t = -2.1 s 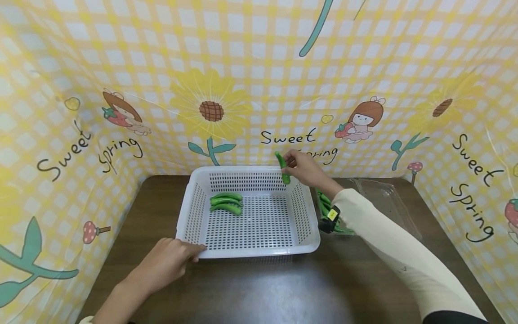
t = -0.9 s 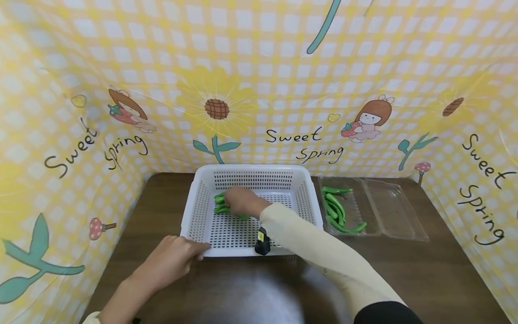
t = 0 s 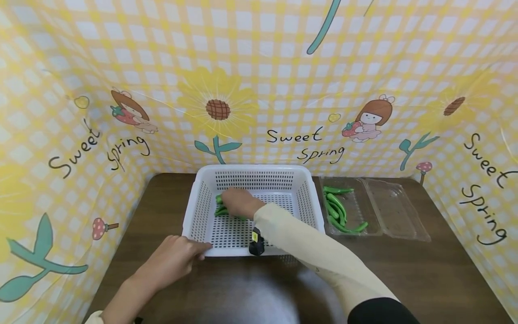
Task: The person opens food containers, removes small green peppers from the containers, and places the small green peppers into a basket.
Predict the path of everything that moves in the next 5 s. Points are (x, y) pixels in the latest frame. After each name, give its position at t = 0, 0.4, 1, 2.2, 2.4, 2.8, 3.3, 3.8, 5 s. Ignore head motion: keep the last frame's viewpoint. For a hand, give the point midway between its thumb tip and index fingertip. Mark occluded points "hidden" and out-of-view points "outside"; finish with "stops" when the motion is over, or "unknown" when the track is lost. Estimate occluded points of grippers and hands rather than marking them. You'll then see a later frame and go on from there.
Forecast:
small green pepper: (337, 203) (337, 203) (337, 203) (341, 180) (339, 172) (311, 166) (258, 174) (231, 192) (222, 222)
right hand: (223, 212) (251, 182) (329, 188) (332, 182) (327, 173) (300, 163) (250, 173) (226, 193) (217, 222)

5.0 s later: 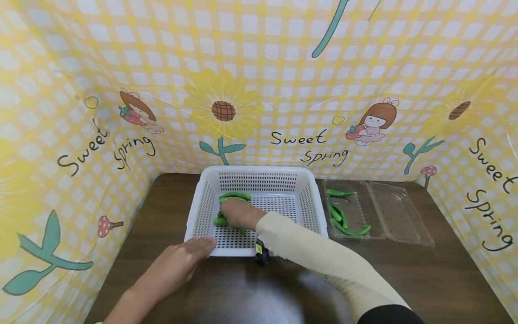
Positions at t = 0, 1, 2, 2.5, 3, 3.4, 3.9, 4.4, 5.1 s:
small green pepper: (341, 193) (341, 193) (334, 192) (335, 193) (334, 172) (314, 166) (280, 171) (262, 182) (260, 193)
right hand: (221, 223) (318, 176) (330, 193) (330, 189) (326, 176) (305, 168) (275, 173) (259, 180) (256, 192)

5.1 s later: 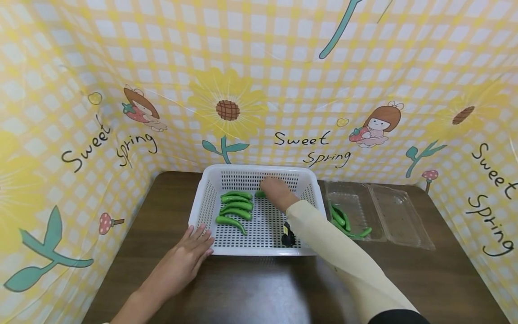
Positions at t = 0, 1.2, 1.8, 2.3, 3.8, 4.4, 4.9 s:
small green pepper: (342, 213) (342, 213) (339, 211) (341, 208) (272, 173) (266, 191) (263, 198)
right hand: (258, 192) (337, 188) (335, 211) (340, 207) (264, 174) (257, 191) (257, 195)

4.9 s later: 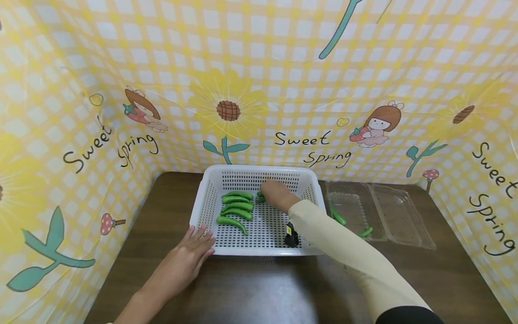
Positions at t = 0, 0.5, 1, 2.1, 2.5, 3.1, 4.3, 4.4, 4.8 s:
small green pepper: (338, 217) (338, 217) (338, 217) (336, 209) (338, 194) (323, 168) (270, 196) (269, 198) (267, 205)
right hand: (258, 195) (264, 189) (319, 176) (328, 213) (332, 200) (316, 172) (269, 191) (268, 196) (263, 205)

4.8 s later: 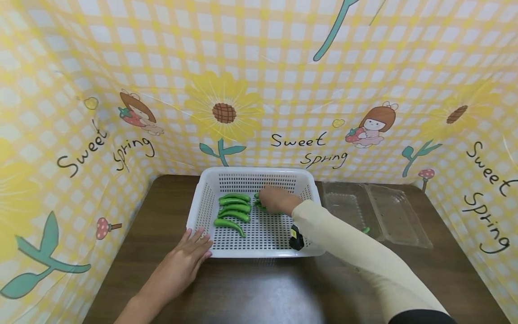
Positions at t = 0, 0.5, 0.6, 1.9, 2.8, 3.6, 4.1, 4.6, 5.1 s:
small green pepper: hidden hidden hidden (336, 226) (339, 208) (300, 180) (273, 193) (264, 213) (266, 214)
right hand: (260, 207) (261, 210) (265, 205) (329, 227) (331, 211) (291, 183) (268, 193) (259, 212) (260, 216)

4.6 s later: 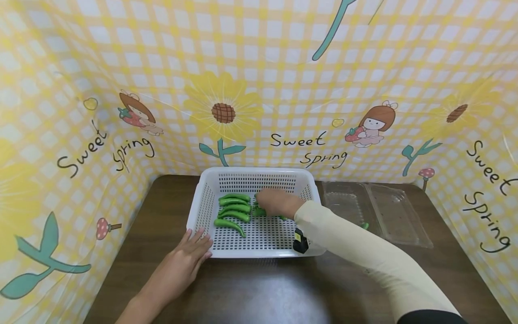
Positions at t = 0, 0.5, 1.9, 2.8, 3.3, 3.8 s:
small green pepper: (364, 226) (364, 226) (364, 226) (353, 234) (329, 190) (279, 190)
right hand: (258, 212) (260, 216) (350, 224) (348, 231) (328, 196) (279, 195)

